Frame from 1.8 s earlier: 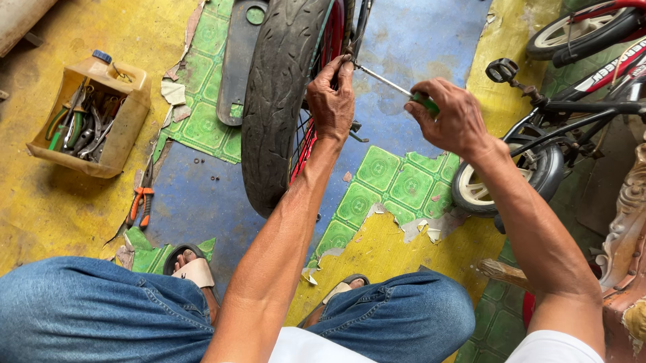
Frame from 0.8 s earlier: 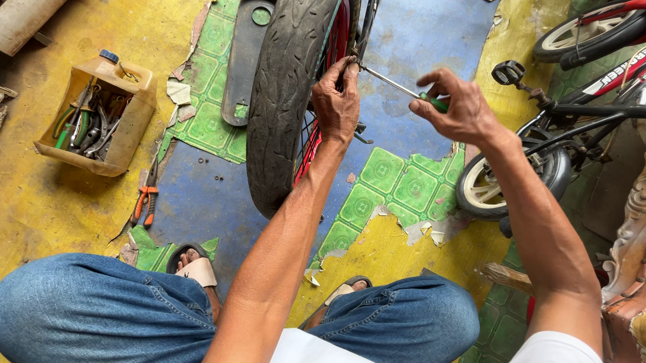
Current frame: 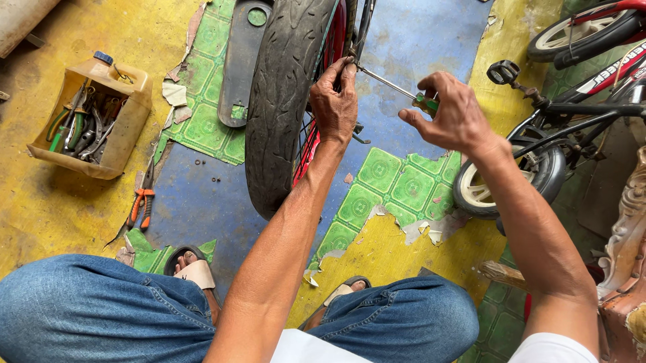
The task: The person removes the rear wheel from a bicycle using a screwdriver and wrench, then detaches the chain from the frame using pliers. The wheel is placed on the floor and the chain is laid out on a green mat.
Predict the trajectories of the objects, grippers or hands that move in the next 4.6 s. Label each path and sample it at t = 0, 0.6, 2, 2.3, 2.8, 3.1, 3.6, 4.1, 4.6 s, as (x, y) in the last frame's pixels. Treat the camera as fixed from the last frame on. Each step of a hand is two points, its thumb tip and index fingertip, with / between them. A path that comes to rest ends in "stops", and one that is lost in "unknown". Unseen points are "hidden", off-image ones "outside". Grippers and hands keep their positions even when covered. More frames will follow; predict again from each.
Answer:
green-handled screwdriver: (409, 95) (409, 96) (408, 99) (412, 88) (391, 62) (391, 55) (388, 54) (413, 95) (405, 104)
right hand: (403, 111)/(424, 95) (416, 109)/(427, 99) (407, 111)/(421, 109) (414, 98)/(435, 92) (372, 69)/(365, 85) (363, 62)/(365, 76) (361, 64)/(362, 76) (416, 109)/(417, 100) (415, 111)/(405, 115)

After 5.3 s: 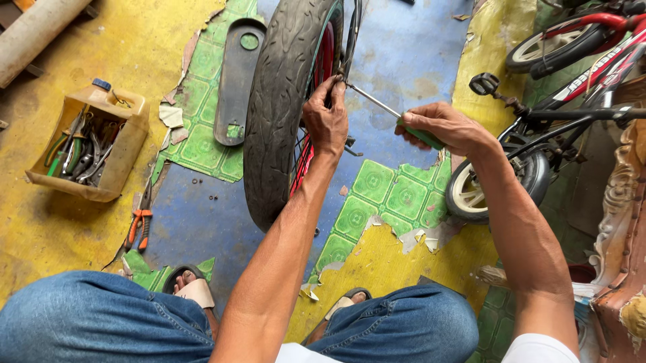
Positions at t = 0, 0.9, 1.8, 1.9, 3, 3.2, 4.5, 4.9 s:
green-handled screwdriver: (396, 115) (398, 108) (399, 107) (400, 107) (391, 112) (393, 113) (378, 80) (376, 79)
right hand: (407, 115)/(401, 132) (400, 119)/(412, 115) (400, 119)/(415, 108) (401, 118)/(411, 105) (396, 118)/(404, 128) (402, 112)/(407, 129) (355, 78)/(355, 91) (352, 82)/(354, 93)

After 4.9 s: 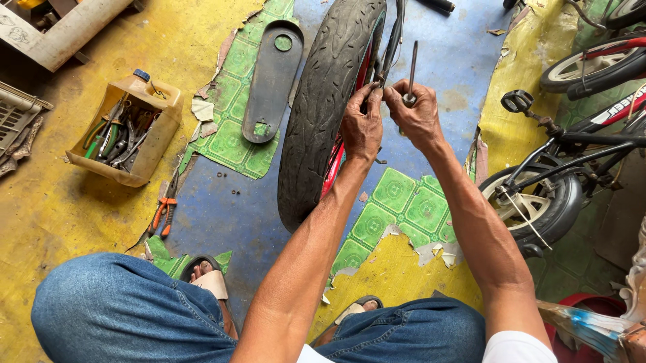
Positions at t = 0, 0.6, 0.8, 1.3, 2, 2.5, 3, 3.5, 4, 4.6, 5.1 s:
green-handled screwdriver: (411, 89) (406, 85) (411, 86) (403, 83) (394, 85) (390, 94) (413, 85) (390, 91) (415, 84) (402, 85) (406, 84)
right hand: (386, 90)/(387, 101) (385, 95)/(391, 99) (391, 92)/(389, 102) (389, 93)/(393, 98) (388, 95)/(404, 104) (387, 95)/(400, 104) (387, 93)/(389, 109) (387, 95)/(401, 105) (390, 90)/(389, 104) (390, 94)/(395, 100) (386, 92)/(388, 103)

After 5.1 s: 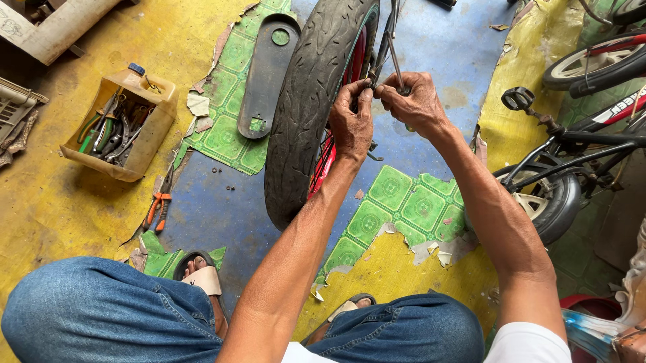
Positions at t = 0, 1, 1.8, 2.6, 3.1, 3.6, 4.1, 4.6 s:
green-handled screwdriver: (401, 81) (398, 86) (420, 106) (369, 201) (363, 209) (363, 204) (359, 197) (351, 195)
small dark bolt: (374, 90) hidden hidden hidden (349, 209) (349, 207) hidden hidden
left hand: (368, 89)/(368, 82) (335, 97)/(334, 101) (304, 70)/(307, 72) (292, 124)/(293, 124) (280, 137)/(282, 139) (291, 162)/(291, 160) (344, 222)/(346, 222) (325, 222)/(326, 221)
right hand: (379, 89)/(382, 99) (380, 86)/(381, 101) (403, 80)/(401, 85) (353, 204)/(354, 209) (350, 208)/(350, 211) (352, 211)/(356, 209) (351, 198)/(356, 195) (348, 195)/(342, 178)

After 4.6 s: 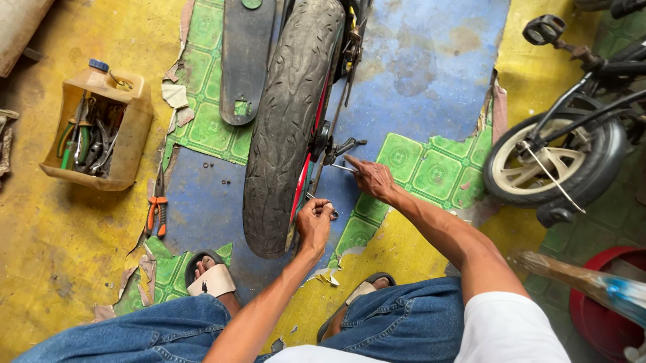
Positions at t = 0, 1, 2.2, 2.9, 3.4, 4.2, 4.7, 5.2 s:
green-handled screwdriver: (355, 171) (384, 168) (378, 146) (406, 53) (394, 51) (422, 81) (384, 179) (369, 192)
small dark bolt: hidden hidden hidden hidden hidden (384, 86) (366, 152) (353, 199)
left hand: (331, 204)/(332, 203) (356, 182)/(355, 180) (347, 158)/(346, 153) (334, 70)/(332, 67) (334, 52)/(332, 44) (346, 93)/(346, 85) (346, 181)/(343, 177) (349, 198)/(349, 192)
right hand: (353, 172)/(343, 154) (370, 165)/(374, 168) (361, 145)/(361, 145) (366, 53)/(368, 51) (361, 49)/(365, 46) (389, 85)/(389, 90) (369, 182)/(369, 184) (352, 195)/(352, 196)

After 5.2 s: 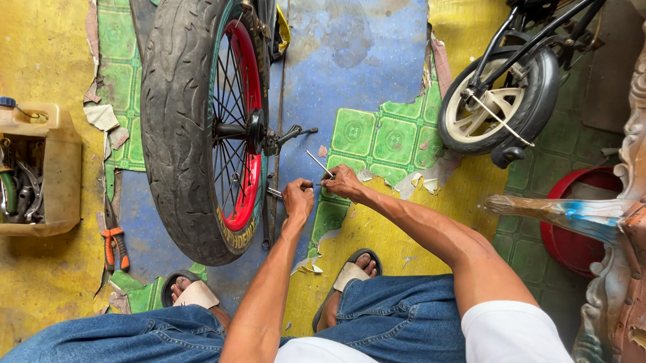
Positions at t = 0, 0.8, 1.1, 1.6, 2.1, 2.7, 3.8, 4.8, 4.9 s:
green-handled screwdriver: (328, 172) (328, 169) (323, 168) (325, 191) (325, 191) (325, 191) (325, 191) (325, 191) hidden
bicycle wheel with red rim: (204, 123) (204, 123) (204, 123) (204, 123) (204, 123) (187, 146) (191, 137) (201, 153) (197, 163)
left hand: (313, 183)/(312, 178) (327, 186)/(328, 180) (361, 209)/(361, 195) (198, 281)/(222, 249) (5, 121)/(42, 111) outside (173, 154)/(168, 98) (222, 192)/(200, 128) (225, 205)/(188, 135)
right hand: (315, 180)/(316, 181) (329, 179)/(338, 169) (331, 183)/(336, 173) (317, 152)/(329, 144) (273, 127)/(282, 121) (278, 123)/(282, 115) (295, 156)/(304, 114) (273, 178)/(292, 164) (273, 186)/(289, 170)

